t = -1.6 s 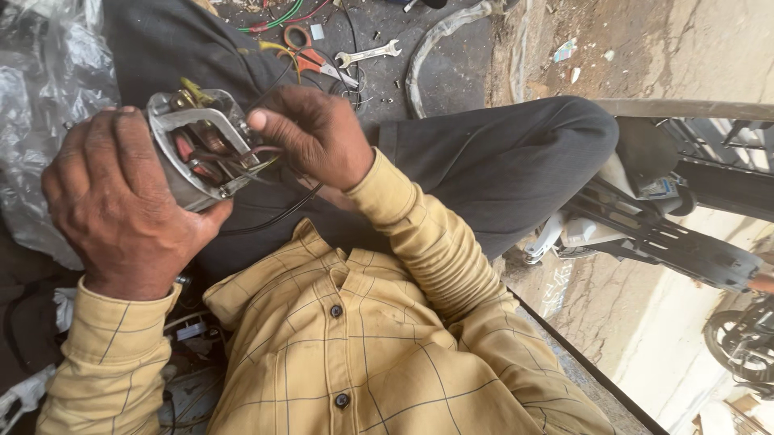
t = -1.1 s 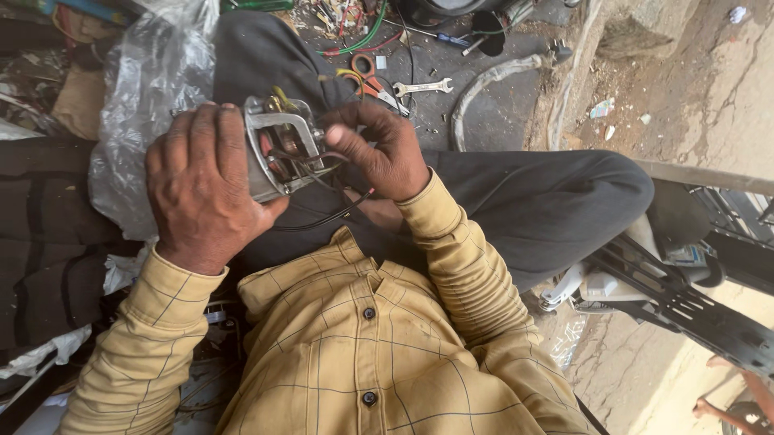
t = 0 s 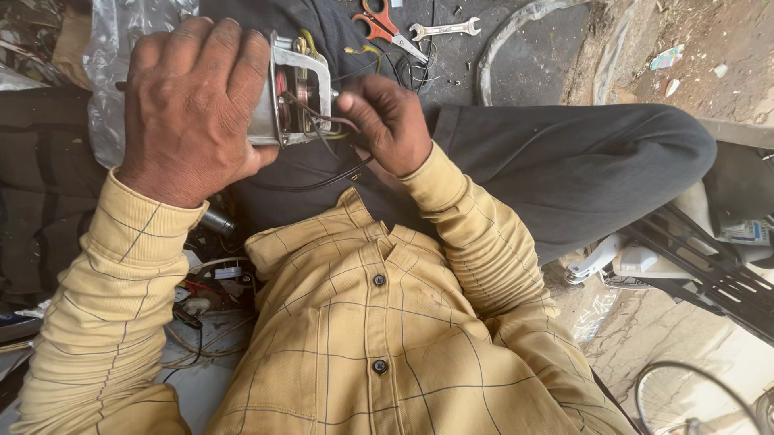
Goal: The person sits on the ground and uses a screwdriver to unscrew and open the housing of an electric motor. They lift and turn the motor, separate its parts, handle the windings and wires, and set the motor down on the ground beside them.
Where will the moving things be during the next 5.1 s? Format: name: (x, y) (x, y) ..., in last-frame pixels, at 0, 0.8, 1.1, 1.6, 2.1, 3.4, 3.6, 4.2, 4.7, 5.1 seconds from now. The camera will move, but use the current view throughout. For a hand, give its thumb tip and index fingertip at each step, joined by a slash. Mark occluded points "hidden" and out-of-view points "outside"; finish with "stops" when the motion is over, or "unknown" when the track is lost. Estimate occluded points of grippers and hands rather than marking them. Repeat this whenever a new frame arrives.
left hand: (273, 142)/(259, 37) (273, 144)/(251, 41) (274, 145)/(253, 40) (273, 146)/(251, 41) (277, 146)/(253, 42) (280, 145)/(255, 49) (282, 145)/(255, 48) (277, 143)/(241, 50) (275, 139)/(239, 60) (277, 139)/(243, 53)
right hand: (339, 98)/(338, 99) (336, 102)/(335, 91) (337, 103)/(338, 93) (342, 97)/(340, 93) (340, 102)/(345, 101) (345, 92)/(346, 117) (363, 93)/(364, 85) (464, 20)/(467, 22) (427, 76)/(445, 70) (421, 58)/(438, 50)

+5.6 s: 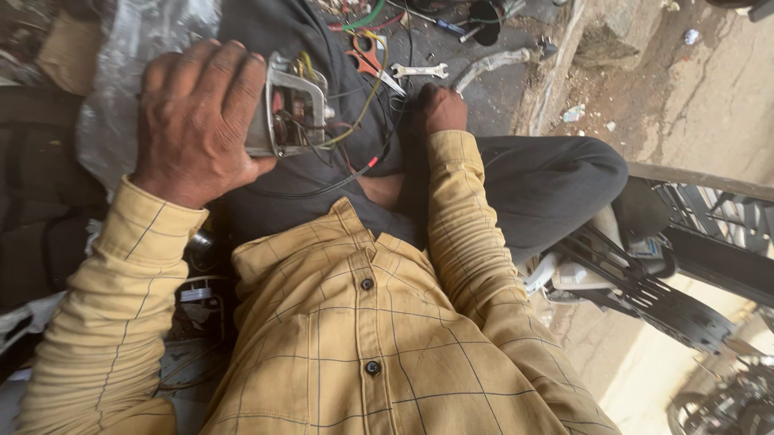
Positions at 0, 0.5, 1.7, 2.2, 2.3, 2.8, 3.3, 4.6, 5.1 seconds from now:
silver electric motor with wires: (278, 110) (280, 119) (297, 131) (294, 131) (294, 131) (236, 125) (264, 119) (305, 160) (332, 172)
left hand: (269, 157)/(256, 62) (307, 173)/(232, 52) (318, 184)/(251, 75) (319, 180)/(249, 76) (318, 178)/(249, 76) (273, 194)/(180, 73) (294, 180)/(202, 57) (326, 214)/(263, 103) (346, 215)/(299, 115)
right hand: (406, 78)/(412, 75) (447, 116)/(456, 114) (344, 150)/(344, 141) (344, 150)/(343, 135) (347, 154)/(348, 129) (358, 304)/(343, 281) (401, 94)/(404, 89) (474, 255)/(488, 226) (383, 203)/(384, 179)

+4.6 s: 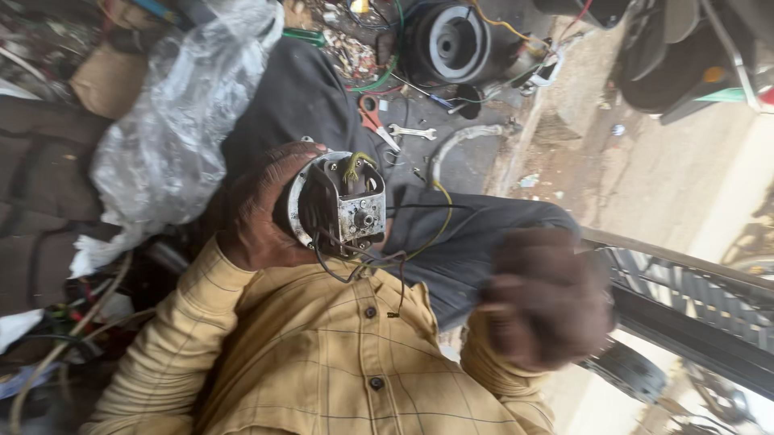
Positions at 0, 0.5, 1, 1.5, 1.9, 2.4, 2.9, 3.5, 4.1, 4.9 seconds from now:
silver electric motor with wires: (335, 203) (355, 215) (357, 214) (356, 211) (357, 211) (355, 210) (358, 206) (287, 194) (296, 194) (296, 194)
left hand: (343, 251)/(311, 153) (359, 253)/(336, 165) (359, 247)/(338, 164) (359, 254)/(338, 165) (359, 247)/(339, 166) (356, 248)/(337, 162) (359, 247)/(341, 160) (283, 232)/(271, 156) (295, 230)/(283, 160) (295, 232)/(283, 157)
right hand: (489, 289)/(501, 267) (397, 245)/(405, 225) (402, 244)/(404, 220) (390, 230)/(412, 226) (387, 239)/(410, 219) (391, 238)/(407, 212) (389, 235)/(408, 219) (348, 214)/(343, 195) (366, 216)/(361, 201) (356, 226)/(360, 202)

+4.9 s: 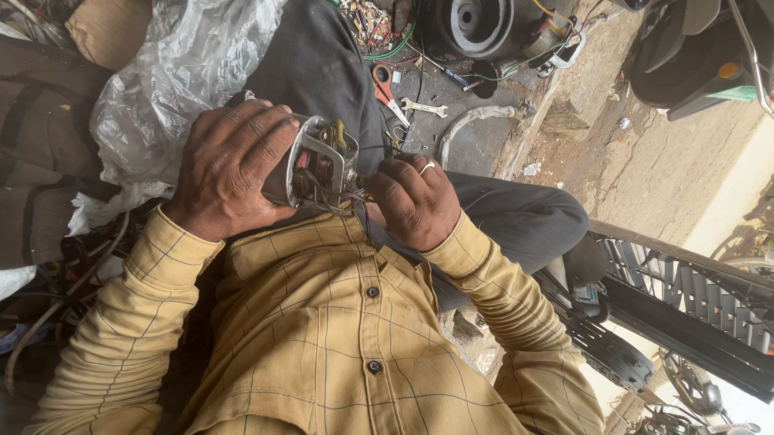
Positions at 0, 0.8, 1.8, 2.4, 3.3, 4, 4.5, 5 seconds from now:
right hand: (365, 201)/(371, 176) (370, 198)/(374, 174) (368, 192)/(372, 175) (367, 197)/(373, 176) (365, 198)/(370, 175) (370, 181)/(372, 172) (368, 175)/(373, 180) (363, 194)/(374, 169)

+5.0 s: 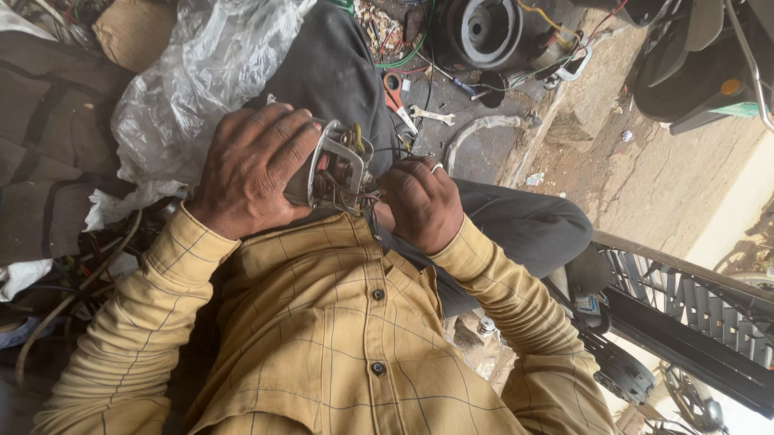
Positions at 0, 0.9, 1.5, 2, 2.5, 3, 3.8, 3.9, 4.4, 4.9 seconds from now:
silver electric motor with wires: (324, 166) (323, 166) (327, 163) (327, 157) (325, 159) (324, 156) (318, 165) (317, 166) (323, 154) (317, 150)
small silver open-ended wrench: (432, 115) (432, 115) (432, 115) (432, 115) (432, 115) (432, 115) (432, 115) (432, 115) (439, 110) (447, 105)
left hand: (319, 203)/(315, 128) (318, 204)/(316, 127) (326, 196)/(314, 117) (316, 189)/(316, 113) (316, 192)/(317, 117) (315, 189)/(310, 108) (309, 196)/(308, 125) (308, 199)/(310, 123) (308, 190)/(314, 109) (316, 185)/(304, 103)
right hand: (372, 200)/(384, 175) (372, 188)/(378, 173) (379, 201)/(384, 182) (387, 178)/(387, 171) (382, 173)/(385, 164) (404, 164)/(403, 158) (372, 189)/(373, 167) (368, 192)/(372, 172) (428, 98)/(427, 79) (440, 96)/(442, 78)

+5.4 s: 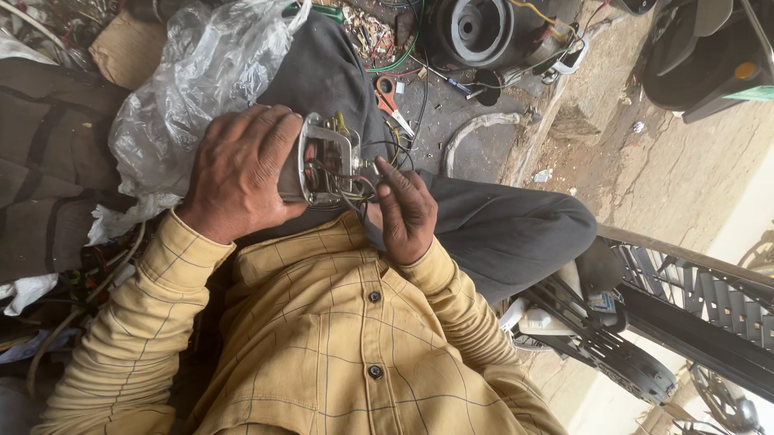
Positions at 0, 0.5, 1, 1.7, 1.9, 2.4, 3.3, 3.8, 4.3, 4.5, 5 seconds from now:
silver electric motor with wires: (314, 160) (309, 160) (306, 161) (306, 162) (305, 162) (304, 162) (303, 136) (381, 137) (369, 137) (374, 142) (363, 128)
small silver open-ended wrench: (377, 176) (368, 177) (364, 179) (369, 182) (363, 180) (365, 178) (435, 152) (449, 128) stops
left hand: (313, 201)/(296, 114) (309, 200)/(293, 117) (302, 202)/(289, 118) (305, 199)/(291, 122) (301, 202)/(289, 121) (299, 204)/(289, 121) (293, 147)/(295, 88) (386, 142)/(396, 111) (373, 139)/(380, 104) (379, 147)/(386, 110) (361, 130)/(375, 98)
right hand: (382, 186)/(381, 158) (372, 186)/(372, 163) (368, 187)/(366, 169) (376, 186)/(372, 170) (370, 187)/(366, 170) (368, 185)/(363, 169) (428, 141)/(432, 130) (376, 187)/(382, 115) (374, 190)/(376, 125) (371, 197)/(380, 125) (381, 182)/(384, 113)

